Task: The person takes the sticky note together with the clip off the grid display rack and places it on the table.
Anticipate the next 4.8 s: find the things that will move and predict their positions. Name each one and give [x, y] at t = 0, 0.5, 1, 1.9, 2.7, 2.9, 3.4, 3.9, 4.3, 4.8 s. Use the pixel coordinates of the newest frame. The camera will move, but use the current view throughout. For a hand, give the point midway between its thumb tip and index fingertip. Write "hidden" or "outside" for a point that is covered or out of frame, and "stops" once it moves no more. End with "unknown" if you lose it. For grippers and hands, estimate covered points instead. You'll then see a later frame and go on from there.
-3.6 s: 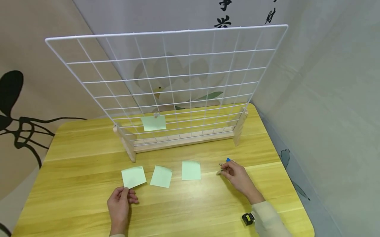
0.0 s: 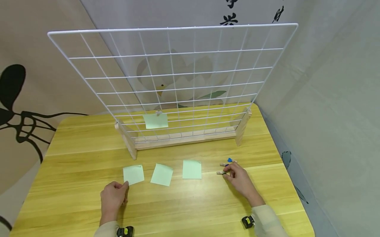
light green sticky note: [134, 174] [114, 178] stops
left hand: [122, 186] [122, 186] [122, 179] [134, 176] [140, 172] [140, 172] [144, 168] [145, 163] [146, 160] [147, 157]
right hand: [220, 174] [222, 173] [222, 166] [215, 157] [205, 152] [204, 149] [200, 145] [195, 144] [192, 140] [188, 139]

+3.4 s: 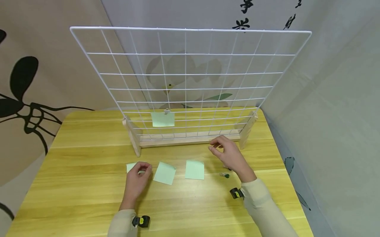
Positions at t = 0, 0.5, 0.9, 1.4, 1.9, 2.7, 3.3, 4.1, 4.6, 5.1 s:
left hand: [148, 166] [149, 161] [150, 158] [151, 155] [152, 152] [152, 140] [153, 135] [152, 129] [152, 128] [151, 126]
right hand: [205, 146] [200, 144] [197, 141] [194, 139] [191, 137] [184, 131] [181, 127] [173, 117] [167, 113] [164, 112]

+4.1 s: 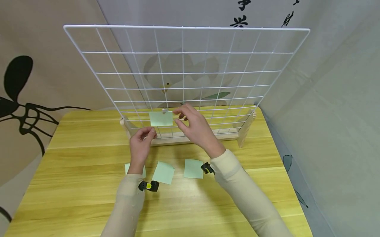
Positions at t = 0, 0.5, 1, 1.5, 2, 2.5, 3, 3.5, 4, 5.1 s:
light green sticky note: [161, 119] [161, 119] [161, 119] [159, 118] [159, 118] [160, 119] [160, 120] [162, 122] [162, 125] [167, 130]
small wooden clip with white decoration: [164, 111] [164, 111] [164, 111] [165, 111] [166, 111] [166, 112] [166, 113] [169, 113] [170, 113] [182, 118]
left hand: [150, 129] [149, 127] [148, 126] [151, 124] [151, 124] [151, 125] [151, 126] [151, 127] [151, 130] [156, 136]
right hand: [171, 116] [165, 113] [162, 112] [162, 110] [162, 111] [163, 112] [163, 112] [166, 111] [169, 112] [180, 117]

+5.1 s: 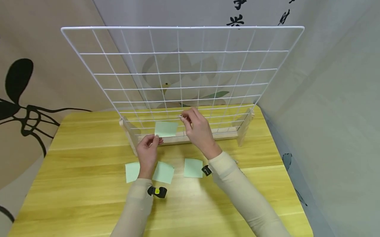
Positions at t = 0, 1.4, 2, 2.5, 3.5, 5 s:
light green sticky note: [166, 129] [168, 143] [168, 146] [168, 151] [169, 157] [172, 169]
small wooden clip with white decoration: [180, 117] [192, 123] [192, 126] [194, 128] [199, 132] [204, 138]
left hand: [155, 136] [157, 151] [157, 154] [157, 159] [158, 165] [160, 176]
right hand: [178, 116] [189, 123] [188, 125] [191, 127] [196, 132] [201, 137]

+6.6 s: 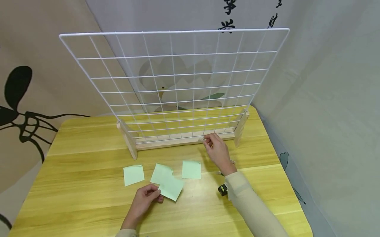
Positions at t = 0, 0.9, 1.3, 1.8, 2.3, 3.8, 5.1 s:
light green sticky note: [171, 188] [171, 194] [170, 195] [167, 197] [168, 198] [172, 201] [171, 202]
small wooden clip with white decoration: [202, 140] [204, 143] [203, 144] [204, 145] [204, 145] [206, 150] [206, 151]
left hand: [158, 192] [158, 197] [156, 198] [153, 199] [154, 200] [156, 204] [156, 203]
right hand: [200, 140] [201, 143] [201, 144] [201, 144] [201, 145] [203, 148] [203, 150]

